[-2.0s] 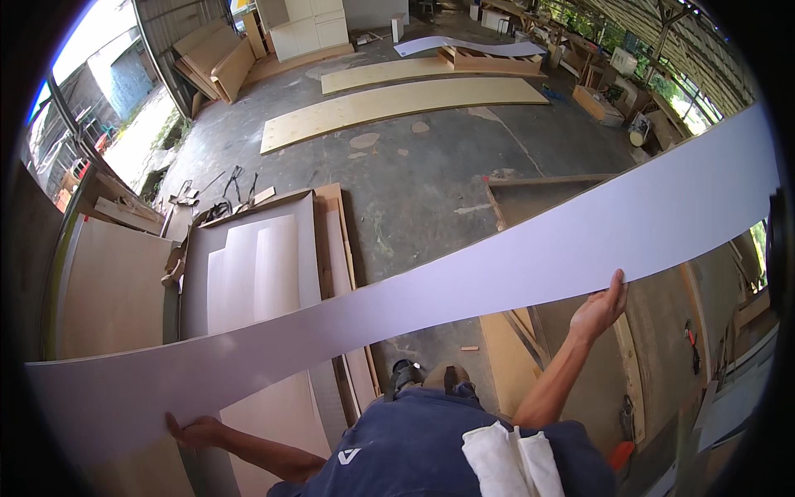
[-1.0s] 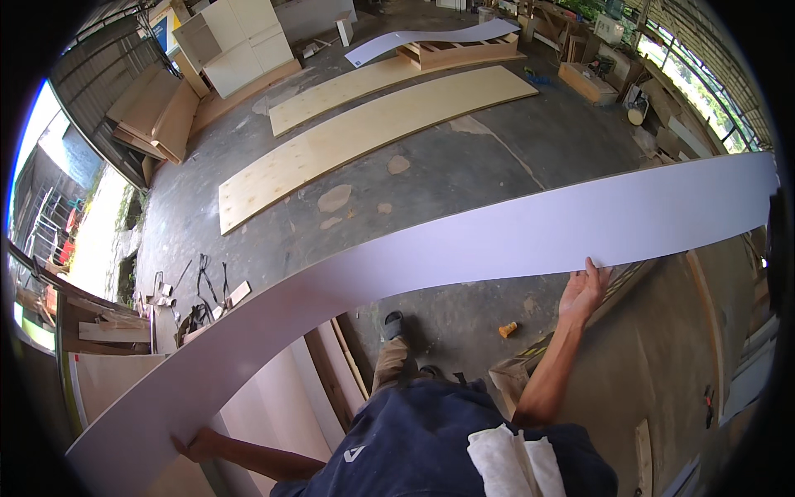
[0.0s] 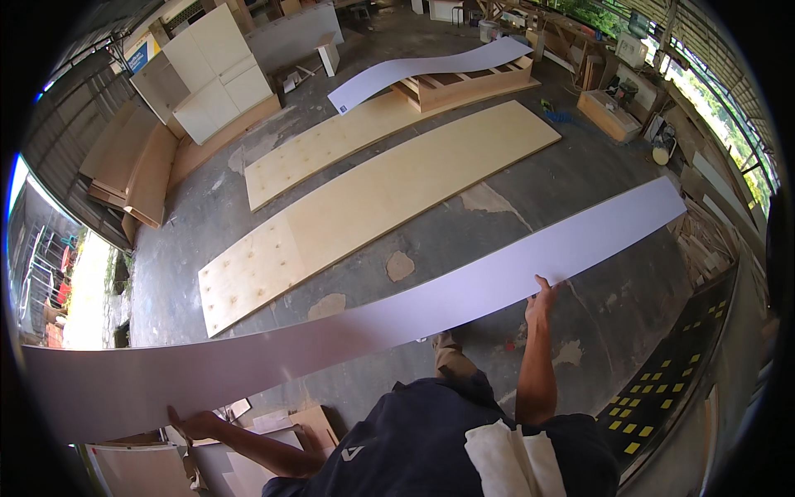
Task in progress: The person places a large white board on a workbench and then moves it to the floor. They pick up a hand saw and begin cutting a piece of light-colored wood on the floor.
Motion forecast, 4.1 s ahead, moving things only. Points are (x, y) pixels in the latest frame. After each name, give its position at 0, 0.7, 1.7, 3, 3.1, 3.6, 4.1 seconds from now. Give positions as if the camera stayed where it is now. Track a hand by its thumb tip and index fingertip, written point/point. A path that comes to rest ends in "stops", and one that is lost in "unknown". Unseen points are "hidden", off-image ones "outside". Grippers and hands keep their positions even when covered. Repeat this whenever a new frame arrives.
long narrow white laminate strip: (373, 327) (368, 168) (409, 156) (470, 181) stops
left hand: (177, 397)/(168, 404) (180, 290)/(168, 301) (314, 166)/(315, 164) (391, 195)/(394, 198) (401, 194)/(404, 196) (410, 183)/(410, 187) (472, 166)/(470, 169)
right hand: (538, 276)/(557, 275) (480, 146)/(486, 150) (486, 233)/(484, 238) (480, 217)/(478, 221) (483, 223)/(483, 226) (500, 258)/(500, 259) (550, 242)/(547, 243)

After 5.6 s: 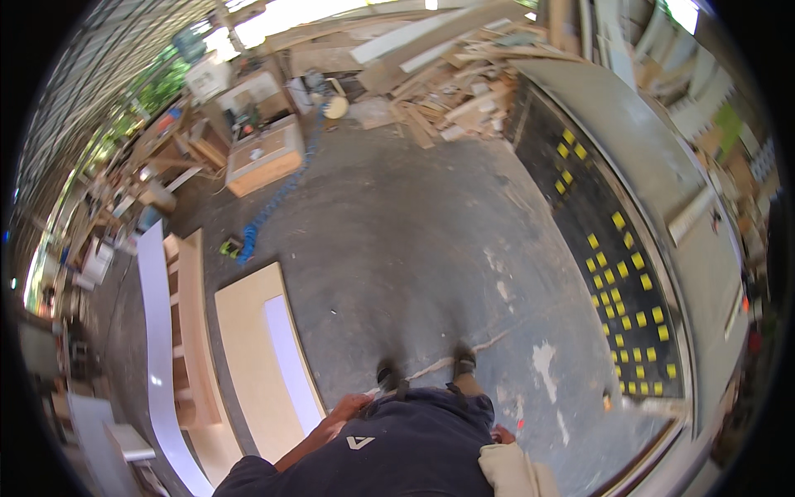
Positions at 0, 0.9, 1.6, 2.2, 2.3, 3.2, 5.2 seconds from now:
left hand: (370, 397)/(372, 408) (433, 428)/(442, 433) (420, 407)/(423, 416) (472, 327)/(468, 331) (479, 322)/(476, 326) (614, 394)/(609, 391) (750, 346)/(748, 345)
right hand: (498, 422)/(491, 429) (528, 344)/(528, 355) (544, 354)/(544, 374) (559, 336)/(553, 345) (559, 363)/(552, 370) (538, 486)/(535, 483) (695, 437)/(693, 439)

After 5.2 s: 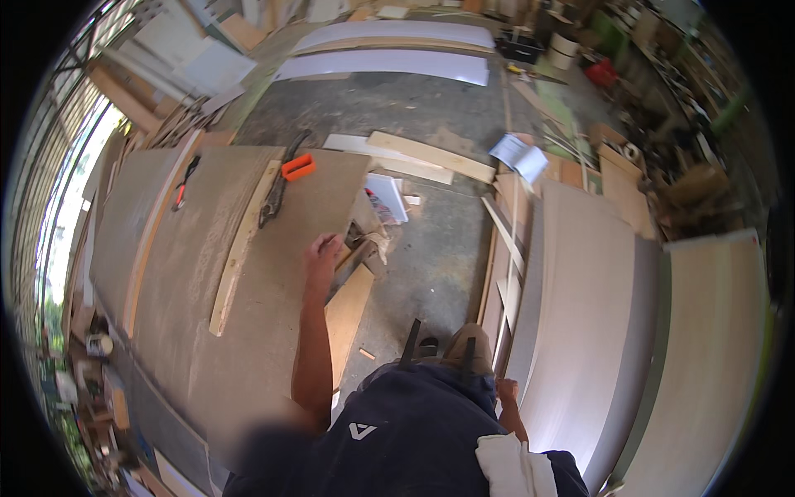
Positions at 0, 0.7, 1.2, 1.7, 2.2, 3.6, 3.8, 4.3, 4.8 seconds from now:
left hand: (338, 239)/(340, 237) (333, 189)/(314, 192) (328, 206)/(314, 208) (304, 166)/(294, 170) (396, 61)/(397, 63) (510, 37)/(507, 37) (513, 47)/(507, 46) stops
right hand: (497, 382)/(495, 386) (511, 154)/(509, 158) (452, 126)/(453, 127) (428, 82)/(429, 85) (496, 121)/(497, 125) (542, 70)/(541, 72) (545, 71)/(545, 74) (529, 78)/(534, 79) (543, 71)/(544, 72)

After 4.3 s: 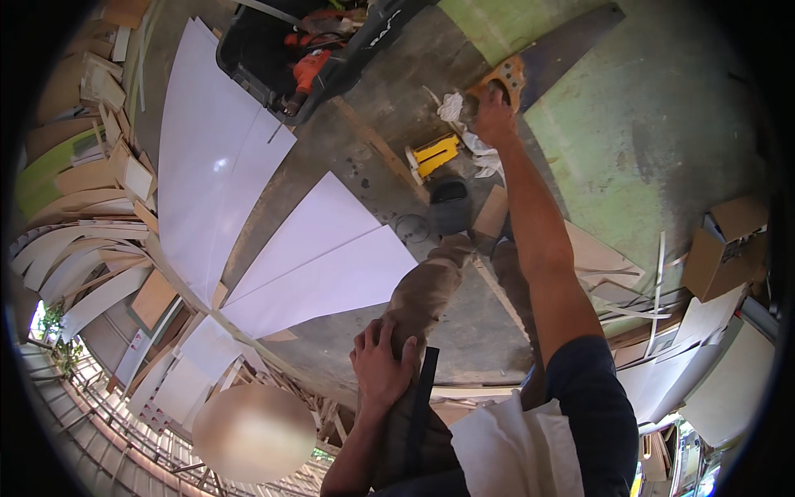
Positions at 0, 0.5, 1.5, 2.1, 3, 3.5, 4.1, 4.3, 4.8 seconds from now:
hand saw with wooden handle: (544, 65) (589, 85) outside outside outside outside (556, 495) (551, 491) (555, 486)
left hand: (413, 343)/(391, 321) (408, 335)/(392, 315) outside outside outside outside outside outside (552, 491)/(552, 491)
right hand: (481, 116)/(489, 91) (540, 144)/(546, 134) outside outside outside outside outside stops

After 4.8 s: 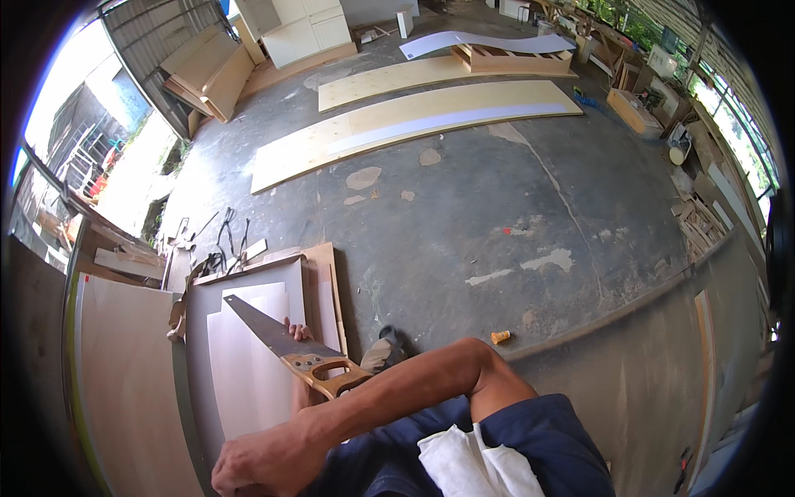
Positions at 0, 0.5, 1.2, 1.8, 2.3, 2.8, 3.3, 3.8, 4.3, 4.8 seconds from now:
hand saw with wooden handle: (291, 345) (325, 188) (459, 67) (502, 42) (529, 38) (520, 35) (515, 30) (502, 31) (495, 41) (491, 46)
left hand: (285, 330)/(288, 319) (330, 173)/(336, 165) (437, 73)/(443, 73) (491, 42)/(491, 44) (521, 40)/(521, 40) (512, 35)/(512, 36) (510, 33)/(511, 34) (514, 43)/(514, 44) (495, 51)/(495, 53) (472, 45)/(470, 46)
right hand: outside (301, 133)/(295, 129) (505, 70)/(501, 74) (533, 50)/(527, 50) (555, 42)/(551, 43) (539, 34)/(536, 37) (532, 26)/(530, 28) (516, 27)/(514, 30) (506, 35)/(505, 38) (504, 41)/(503, 44)

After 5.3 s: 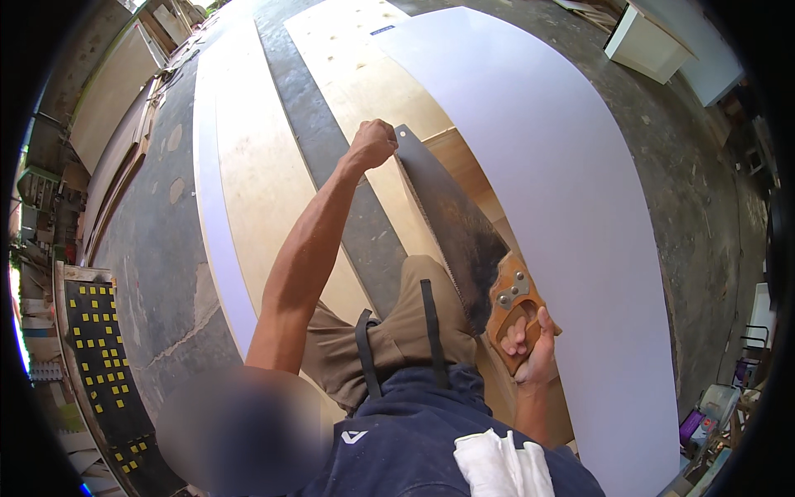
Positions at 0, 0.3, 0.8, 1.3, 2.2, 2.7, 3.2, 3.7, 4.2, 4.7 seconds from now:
hand saw with wooden handle: (470, 240) (468, 240) (468, 233) (457, 223) (444, 189) (460, 216) (473, 229) (467, 227) (465, 218) (458, 216)
right hand: (549, 307)/(524, 308) (548, 307)/(526, 330) (539, 297)/(523, 308) (520, 282)/(507, 294) (504, 240)/(493, 244) (526, 264)/(516, 268) (539, 272)/(529, 275) (532, 276)/(524, 275) (530, 263)/(522, 267) (516, 265)/(507, 269)

